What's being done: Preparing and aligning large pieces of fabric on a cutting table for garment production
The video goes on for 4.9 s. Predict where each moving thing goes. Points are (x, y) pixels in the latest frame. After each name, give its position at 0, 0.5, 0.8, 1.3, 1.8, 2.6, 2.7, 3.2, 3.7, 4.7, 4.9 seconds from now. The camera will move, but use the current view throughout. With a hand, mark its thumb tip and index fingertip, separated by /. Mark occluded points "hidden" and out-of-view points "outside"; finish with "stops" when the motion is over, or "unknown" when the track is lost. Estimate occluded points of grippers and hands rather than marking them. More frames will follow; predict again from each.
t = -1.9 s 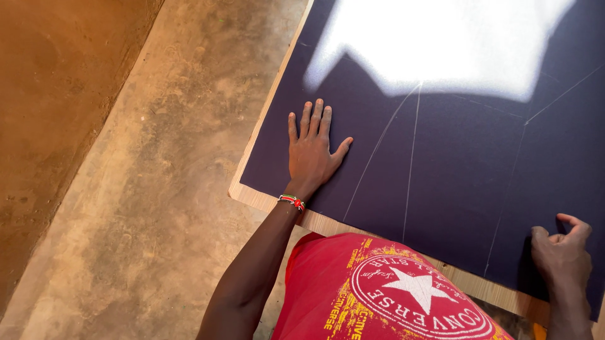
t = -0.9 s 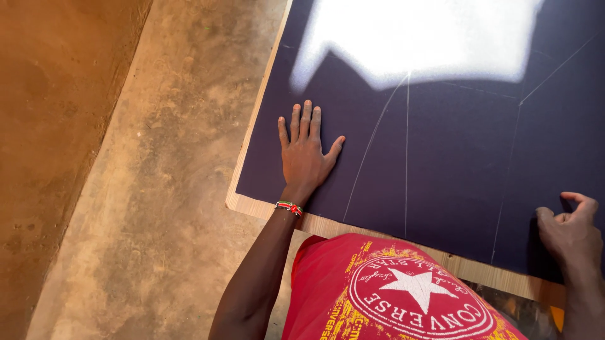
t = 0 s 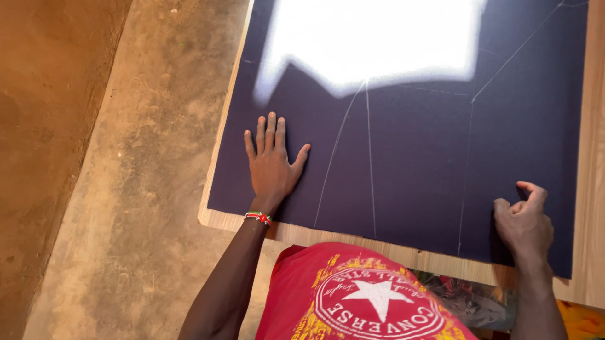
bright green cloth: hidden hidden hidden (389, 271) (389, 271) (389, 271) (389, 269) (344, 280) outside outside outside
left hand: (306, 147)/(280, 119) (315, 142)/(292, 115) (324, 143)/(305, 114) (321, 154)/(295, 122) (339, 191)/(336, 155) (337, 282)/(341, 273) (334, 284)/(338, 275) (341, 249)/(339, 246) (389, 311)/outside outside outside
right hand: (504, 204)/(519, 190) (513, 202)/(525, 186) (521, 218)/(555, 207) (520, 328)/(524, 324) outside (385, 262)/(411, 268) (384, 256)/(407, 262) (343, 294)/(344, 282) outside outside outside

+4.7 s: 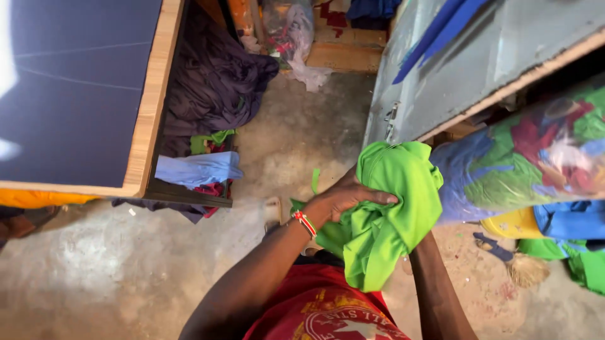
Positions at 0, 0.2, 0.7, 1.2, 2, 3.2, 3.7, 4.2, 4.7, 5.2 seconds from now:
bright green cloth: (392, 212) (399, 231) (351, 265) (376, 299) (368, 261) outside (322, 253) (302, 240) outside outside
left hand: (396, 202)/(387, 164) (409, 216)/(397, 188) (358, 257)/(360, 212) (369, 286)/(383, 246) (369, 212)/(371, 187) (354, 309)/(372, 292) (323, 206)/(314, 175) (289, 168)/(293, 166) (376, 327)/(400, 295) (375, 332)/(379, 284)
right hand: (380, 184)/(378, 178) (397, 207)/(390, 199) (393, 234)/(370, 222) (414, 265)/(375, 252) (446, 335)/(381, 325) (409, 249)/(413, 253) (366, 321)/outside outside outside (392, 294)/(392, 316)

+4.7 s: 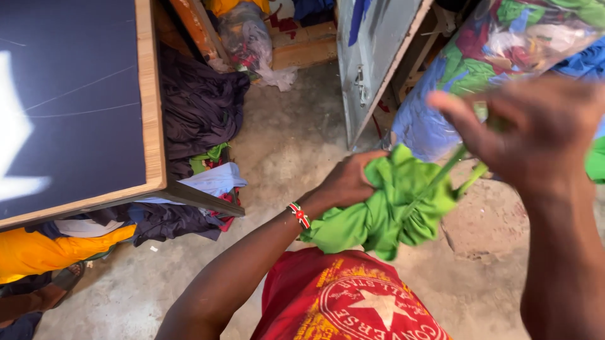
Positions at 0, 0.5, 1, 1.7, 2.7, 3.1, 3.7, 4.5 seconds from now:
bright green cloth: (392, 206) (404, 179) (312, 179) (377, 157) (418, 173) (319, 184) (257, 125) (206, 141)
left hand: (386, 187)/(396, 158) (379, 169)/(370, 134) (296, 172)/(295, 146) (339, 148)/(335, 112) (387, 174)/(381, 137) (310, 173)/(294, 152) (247, 116)/(235, 89) (213, 147)/(196, 135)
right hand: (428, 102)/(459, 112) (388, 155)/(396, 177) (378, 222)/(388, 228) (346, 126)/(337, 171) (355, 93)/(374, 111) (347, 197)/(355, 198) (244, 107)/(251, 109) (272, 122)/(275, 125)

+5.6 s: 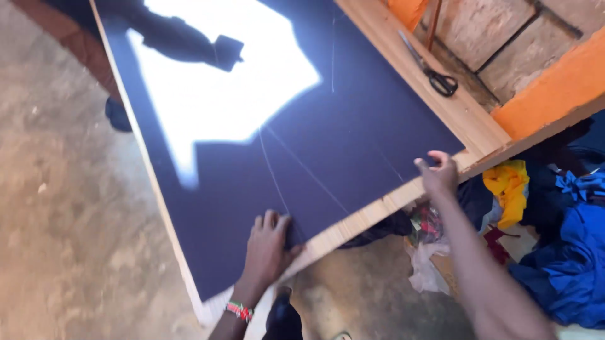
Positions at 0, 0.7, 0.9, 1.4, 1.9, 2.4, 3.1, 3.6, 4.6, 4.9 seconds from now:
chalk-marked navy fabric piece: (265, 118) (268, 96) (274, 103) (302, 101) (539, 206) (474, 284) hidden hidden hidden hidden
long plain navy fabric: hidden hidden hidden hidden hidden hidden hidden outside (67, 222) (130, 250)
left hand: (301, 247)/(290, 220) (311, 222)/(295, 221) (335, 206)/(320, 193) (325, 104)/(303, 68) outside (425, 250)/(415, 244) (347, 253)/(340, 252) (165, 259)/(149, 258) (88, 313)/(101, 318) outside
right hand: (417, 159)/(428, 151) (453, 130)/(456, 131) (460, 111)/(464, 112) (526, 179)/(538, 196) (514, 230)/(506, 194) (468, 273)/(462, 272) (407, 211)/(403, 204) (300, 187)/(283, 180) (109, 288)/(137, 278) (194, 279)/(213, 280)

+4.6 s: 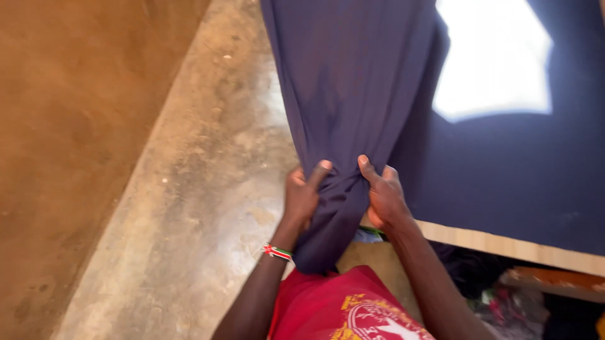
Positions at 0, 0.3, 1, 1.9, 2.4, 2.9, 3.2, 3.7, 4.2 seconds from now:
long plain navy fabric: (350, 94) (361, 140) (228, 152) (206, 141) (198, 88) (222, 88) (244, 90) (216, 104) (184, 122)
left hand: (330, 159)/(326, 168) (250, 166)/(252, 177) (102, 180)/(102, 171) (121, 177)/(114, 177) (200, 169)/(196, 167) (206, 157)/(203, 174) (215, 154)/(224, 158) (93, 164)/(93, 154) (187, 175)/(184, 172)
right hand: (360, 154)/(364, 161) (418, 188)/(412, 199) (293, 252)/(295, 250) (285, 234)/(283, 237) (203, 136)/(211, 133) (233, 135)/(236, 149) (258, 139)/(253, 146) (329, 209)/(324, 209) (216, 164)/(209, 157)

